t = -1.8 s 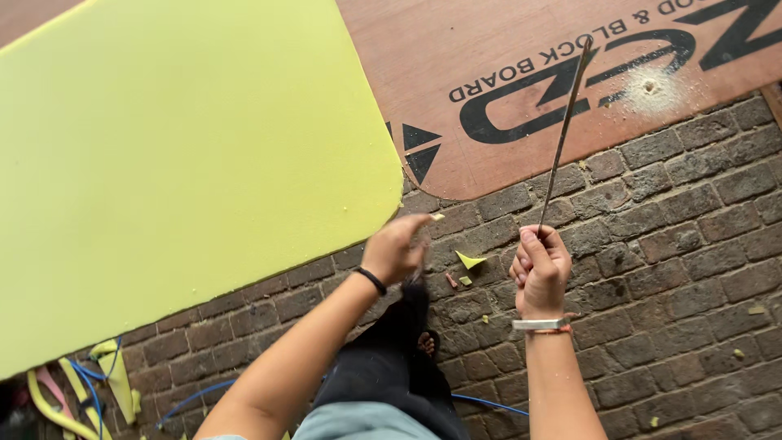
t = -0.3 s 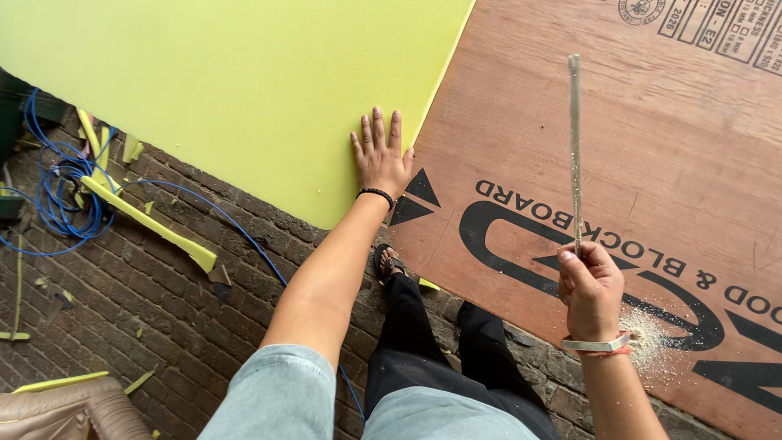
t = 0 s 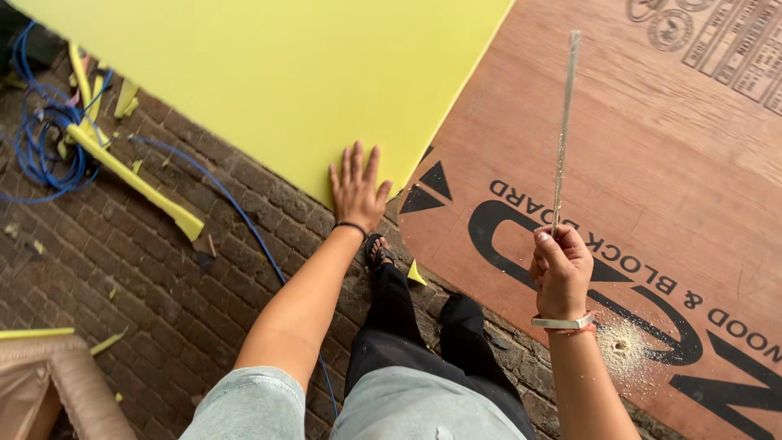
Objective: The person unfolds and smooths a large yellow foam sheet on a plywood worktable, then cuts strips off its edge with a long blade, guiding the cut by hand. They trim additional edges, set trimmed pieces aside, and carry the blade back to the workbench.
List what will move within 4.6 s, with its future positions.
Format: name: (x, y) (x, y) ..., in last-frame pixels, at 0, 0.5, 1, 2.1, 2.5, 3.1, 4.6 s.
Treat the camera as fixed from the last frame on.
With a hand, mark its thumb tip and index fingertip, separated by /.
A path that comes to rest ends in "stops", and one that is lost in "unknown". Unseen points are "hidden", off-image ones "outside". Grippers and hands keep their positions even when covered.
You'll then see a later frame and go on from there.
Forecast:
long metal saw blade: (566, 132) (388, 80) (215, 37) outside outside outside outside
left hand: (388, 178)/(373, 146) (362, 228)/(363, 205) (214, 248)/(206, 251) (9, 114)/(11, 109) outside (80, 188)/(93, 190) outside
right hand: (543, 234)/(543, 237) (422, 184)/(414, 181) (264, 145)/(260, 137) outside outside outside outside

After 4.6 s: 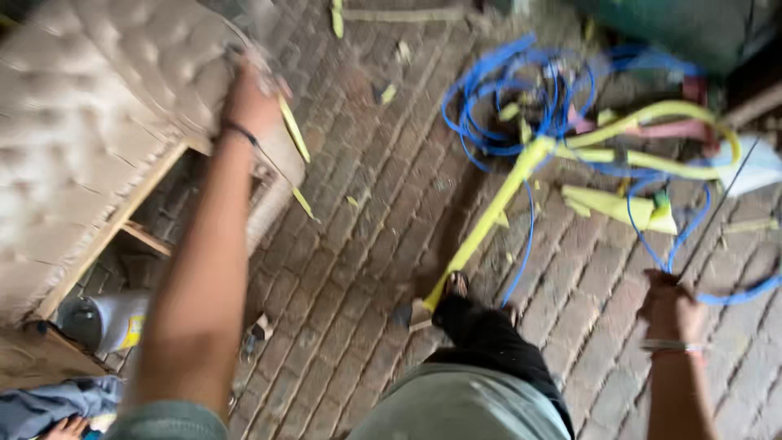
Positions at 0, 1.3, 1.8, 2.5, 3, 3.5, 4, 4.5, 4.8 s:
long metal saw blade: (717, 208) hidden hidden (497, 348) (412, 310) (485, 324) (726, 383) outside outside
left hand: (282, 73)/(257, 34) (369, 354)/(373, 354) (359, 331)/(358, 330) (359, 358)/(360, 364) (312, 303)/(314, 305) (362, 253)/(356, 254) (512, 232)/(498, 219) (685, 144)/(677, 133) outside
right hand: (655, 270)/(647, 267) outside outside (496, 373)/(497, 357) (416, 358)/(415, 354) (472, 377)/(466, 372) (656, 414)/(640, 403) outside outside

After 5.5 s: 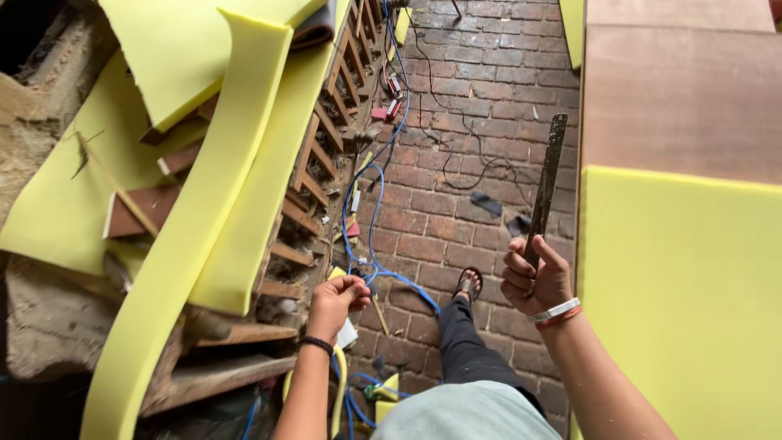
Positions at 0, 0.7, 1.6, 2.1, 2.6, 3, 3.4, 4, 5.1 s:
long metal saw blade: (547, 186) (525, 15) outside outside outside outside outside outside outside
black power cord: (462, 147) (462, 147) (462, 147) (462, 147) outside outside outside outside outside
left hand: (359, 282)/(363, 284) (403, 88)/(404, 96) (406, 23)/(385, 44) outside outside outside (444, 30)/(458, 42) outside outside
right hand: (540, 233)/(515, 244) (517, 67)/(509, 80) outside outside outside outside outside outside outside

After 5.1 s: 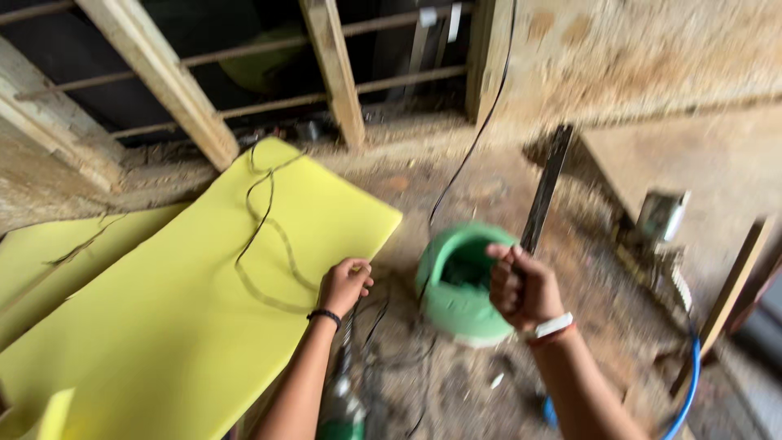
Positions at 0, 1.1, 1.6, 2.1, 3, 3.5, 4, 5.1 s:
long metal saw blade: (546, 192) outside (558, 32) (460, 46) (410, 291) (475, 286) (576, 321) (561, 335)
black power cord: (373, 312) (453, 148) (398, 130) (376, 212) (346, 299) (372, 318) (335, 290) (335, 290)
metal spray gun with blue hose: (660, 235) (660, 235) (660, 235) (660, 235) (660, 235) (660, 235) (660, 235) (610, 221)
left hand: (370, 267)/(370, 264) (432, 188)/(411, 173) (425, 198)/(423, 206) (310, 203)/(318, 211) (443, 367)/(404, 339) (483, 359)/(470, 350) (356, 348)/(332, 335) (530, 385)/(523, 376)
right hand: (517, 249)/(495, 254) outside (510, 76)/(493, 66) (437, 95)/(423, 95) (435, 341)/(441, 338) (518, 332)/(517, 319) (602, 378)/(599, 354) (618, 258)/(628, 255)

